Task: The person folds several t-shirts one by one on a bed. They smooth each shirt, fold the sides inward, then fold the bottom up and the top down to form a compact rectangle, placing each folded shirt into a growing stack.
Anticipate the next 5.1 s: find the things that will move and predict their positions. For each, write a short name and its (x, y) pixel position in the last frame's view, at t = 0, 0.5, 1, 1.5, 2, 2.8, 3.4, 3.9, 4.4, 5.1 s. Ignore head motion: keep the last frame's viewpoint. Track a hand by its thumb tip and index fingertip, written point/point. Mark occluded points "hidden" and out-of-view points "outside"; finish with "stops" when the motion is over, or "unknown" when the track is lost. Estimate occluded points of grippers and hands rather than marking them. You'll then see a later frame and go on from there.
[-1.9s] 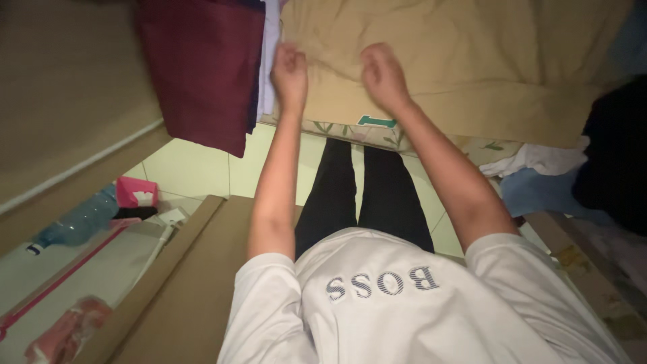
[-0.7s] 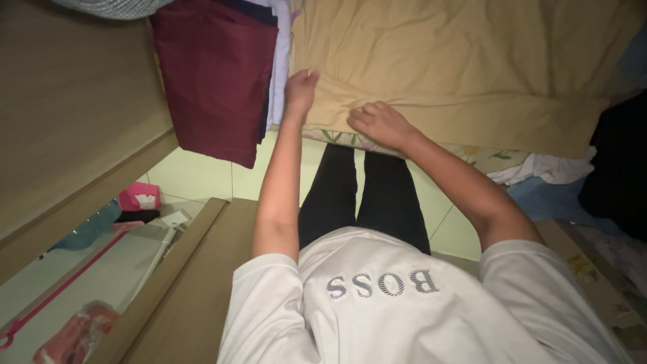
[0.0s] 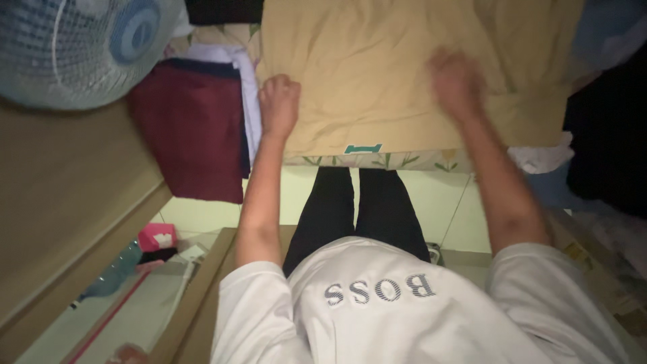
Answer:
tan t-shirt with green lettering: (409, 66) (423, 49) (420, 44) (428, 88) (421, 95) (418, 90) (415, 88) (412, 94) (354, 104) (308, 114)
left hand: (297, 94)/(297, 86) outside outside (286, 114)/(288, 113) (266, 57)/(261, 53) (306, 99)/(284, 81) (319, 99)/(306, 67) (409, 117)/(409, 85) (309, 122)/(309, 112) (272, 121)/(249, 104)

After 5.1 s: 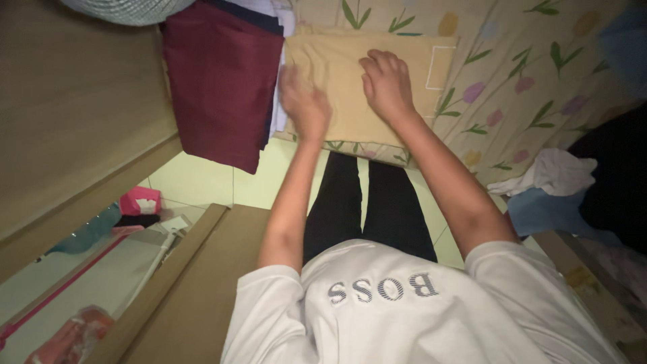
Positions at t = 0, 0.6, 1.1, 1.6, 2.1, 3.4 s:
tan t-shirt with green lettering: (359, 86) (364, 87) (412, 87) (529, 83) (440, 83) (469, 28)
left hand: (318, 88)/(299, 65) (390, 156)/(397, 117) (394, 136)/(395, 121) (413, 57)/(422, 45) (364, 139)/(390, 123) (432, 42)/outside
right hand: (364, 79)/(361, 59) (429, 59)/(449, 36) (498, 108)/(504, 84) (627, 103)/(623, 96) (471, 160)/(465, 139) (476, 35)/(519, 3)

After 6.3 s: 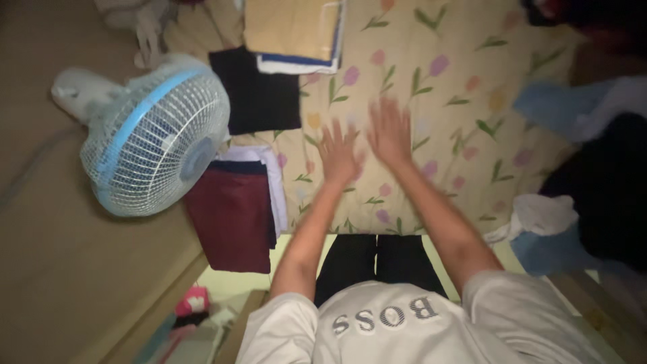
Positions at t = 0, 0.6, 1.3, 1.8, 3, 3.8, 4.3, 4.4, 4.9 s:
black t-shirt: hidden hidden hidden hidden (423, 193) (428, 280) (375, 280) (368, 278) (390, 292)
left hand: (363, 154)/(349, 124) (368, 215)/(381, 195) (362, 218)/(362, 203) (395, 210)/(398, 197) (402, 201)/(421, 186) (423, 272)/(409, 253) (320, 279)/(315, 263) (306, 291)/(303, 267) (245, 257)/(221, 230)
right hand: (371, 130)/(376, 103) (579, 178)/(587, 178) outside outside (525, 214)/(531, 197) (491, 323)/(499, 267) (448, 283)/(440, 271) (436, 315)/(424, 281) (502, 276)/(512, 265)

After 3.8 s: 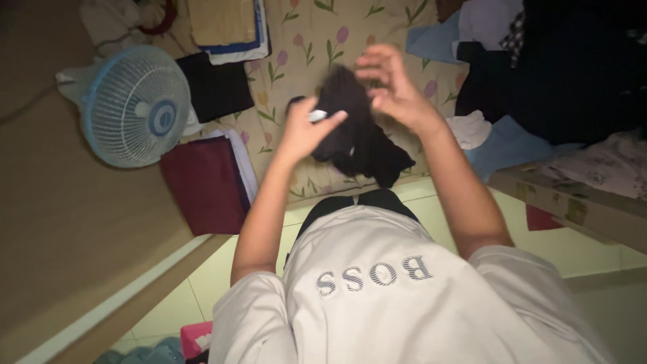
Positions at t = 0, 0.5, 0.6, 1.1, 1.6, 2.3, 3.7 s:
black t-shirt: (352, 131) (305, 135) (298, 135) (319, 144) (354, 144) (354, 102) (368, 83)
left hand: (343, 119)/(331, 109) (254, 134)/(243, 110) (244, 146)/(233, 113) (182, 106)/(164, 94) (274, 214)/(275, 206) (240, 53)/(232, 55) (312, 103)/(322, 105)
right hand: (377, 104)/(375, 59) (371, 133)/(367, 131) (370, 172)/(359, 151) (416, 119)/(423, 109) (465, 147)/(454, 137) (457, 57)/(473, 32) (479, 89)/(493, 83)

